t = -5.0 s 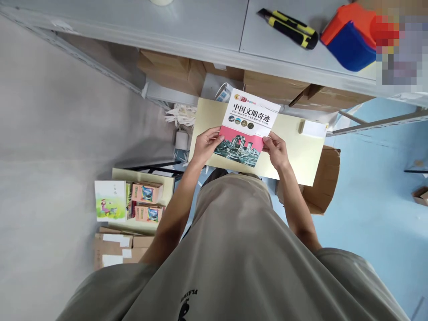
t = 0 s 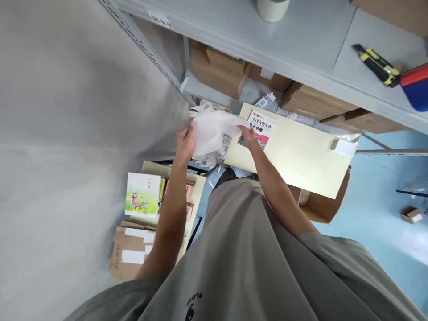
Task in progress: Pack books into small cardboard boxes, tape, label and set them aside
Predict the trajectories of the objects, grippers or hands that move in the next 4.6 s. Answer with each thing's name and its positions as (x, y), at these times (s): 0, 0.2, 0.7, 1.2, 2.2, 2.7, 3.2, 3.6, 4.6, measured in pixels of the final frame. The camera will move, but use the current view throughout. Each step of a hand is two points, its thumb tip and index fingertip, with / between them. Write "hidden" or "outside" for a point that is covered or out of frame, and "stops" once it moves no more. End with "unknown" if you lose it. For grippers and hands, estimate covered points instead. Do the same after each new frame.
pink and white book: (258, 130) (258, 130) (258, 130) (258, 130) (258, 130) (259, 130) (315, 120) (304, 162) (297, 159)
translucent white wrapping sheet: (215, 131) (254, 122) (339, 155) (309, 162) (286, 152) (290, 154) (307, 157) (307, 157) (318, 161)
left hand: (193, 119)/(192, 136) (210, 118)/(205, 135) (279, 143)/(277, 144) (266, 153)/(258, 140) (254, 129)/(248, 123) (255, 122)/(249, 121) (301, 120)/(290, 118) (296, 154)/(287, 153) (290, 150)/(282, 149)

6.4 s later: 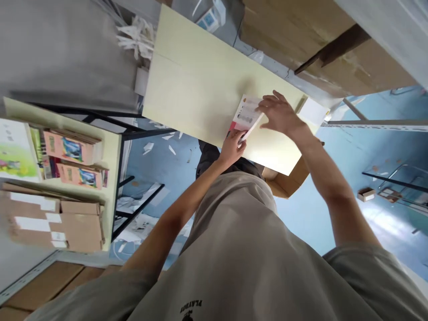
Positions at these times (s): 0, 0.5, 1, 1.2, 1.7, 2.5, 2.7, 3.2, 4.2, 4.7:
pink and white book: (246, 119) (222, 109) (222, 113) (221, 114) (213, 115) stops
translucent white wrapping sheet: (245, 120) (218, 111) (218, 114) (218, 114) (212, 115) stops
yellow and black utility knife: hidden hidden hidden hidden outside outside (277, 18) (219, 110) (203, 98) (198, 117)
left hand: (244, 140)/(247, 133) (204, 129)/(203, 130) (197, 126)/(193, 119) (196, 119)/(200, 104) (208, 96)/(218, 82) outside (198, 84)/(204, 70) (202, 110)/(207, 99) (196, 108)/(203, 91) (197, 110)/(205, 89)
right hand: (252, 124)/(253, 111) (207, 93)/(211, 79) (211, 95)/(211, 75) (217, 117)/(217, 99) (221, 109)/(221, 92) outside (272, 20)/outside (212, 113)/(218, 102) (197, 104)/(205, 92) (194, 125)/(198, 114)

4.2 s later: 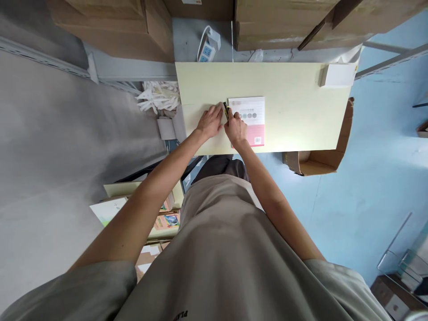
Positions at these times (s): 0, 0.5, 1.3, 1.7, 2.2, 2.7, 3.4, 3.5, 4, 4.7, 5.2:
pink and white book: (247, 121) (247, 121) (247, 121) (247, 121) (247, 121) (246, 123) (279, 108) (285, 101) (341, 70) (326, 92) (362, 82)
translucent white wrapping sheet: (247, 123) (247, 123) (247, 123) (247, 123) (247, 123) (246, 124) (278, 110) (285, 102) (336, 75) (323, 93) (357, 86)
yellow and black utility knife: (227, 114) (231, 132) (250, 127) outside outside outside stops
left hand: (227, 126)/(226, 108) (229, 127)/(227, 106) (221, 128)/(226, 111) (260, 56)/(273, 8) (245, 65)/(242, 37) (234, 131)/(231, 127) (260, 103)/(259, 113) (263, 90)/(264, 104) (332, 79)/(308, 84) (316, 106)/(302, 89) (355, 90)/(322, 89)
right hand: (228, 121)/(228, 109) (234, 141)/(231, 129) (251, 138)/(250, 124) outside outside (260, 122)/(262, 117) (288, 110)/(288, 111) (308, 102)/(299, 102) (360, 72)/(331, 73) (354, 79)/(324, 103) (398, 67)/(346, 81)

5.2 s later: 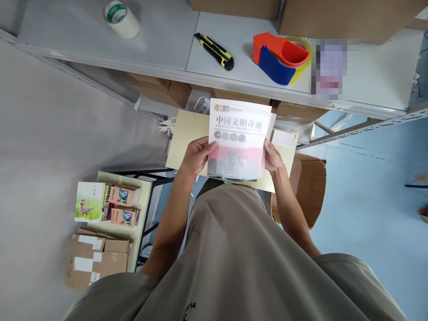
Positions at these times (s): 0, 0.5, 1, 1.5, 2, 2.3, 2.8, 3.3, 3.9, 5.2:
pink and white book: (238, 141) (227, 141) (201, 138) (188, 131) stops
translucent white wrapping sheet: (239, 143) (227, 141) (201, 138) (188, 132) stops
small cardboard box with white labels: (98, 259) (98, 259) (98, 259) (98, 259) (98, 259) (98, 259) (98, 259) (98, 259) (96, 270) (116, 248)
left hand: (217, 143)/(220, 140) (229, 155)/(226, 142) (185, 145)/(193, 138) (176, 137)/(182, 131) (157, 140)/(161, 137) (127, 160)/(142, 166) (109, 227)/(110, 241) (95, 272)/(97, 283) (119, 287)/(117, 289) (83, 246)/(87, 230)
right hand: (263, 138)/(250, 140) (228, 138)/(223, 147) (212, 141)/(221, 134) (196, 135)/(204, 130) (178, 135)/(188, 133) (155, 149)/(164, 146) (112, 203)/(127, 195) (101, 251)/(116, 240) (121, 246)/(126, 242) (147, 237)/(169, 224)

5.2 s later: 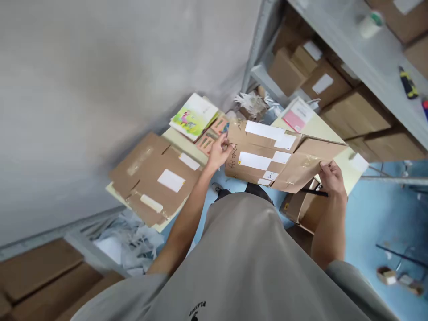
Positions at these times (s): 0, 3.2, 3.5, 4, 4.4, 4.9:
small cardboard box with white labels: (280, 159) (344, 148) (352, 144) (356, 141) (354, 140) (351, 141)
left hand: (238, 143)/(232, 134) (337, 135)/(336, 128) (340, 131)/(335, 128) (341, 131)/(337, 129) (339, 128)/(335, 128) (345, 126)/(335, 127)

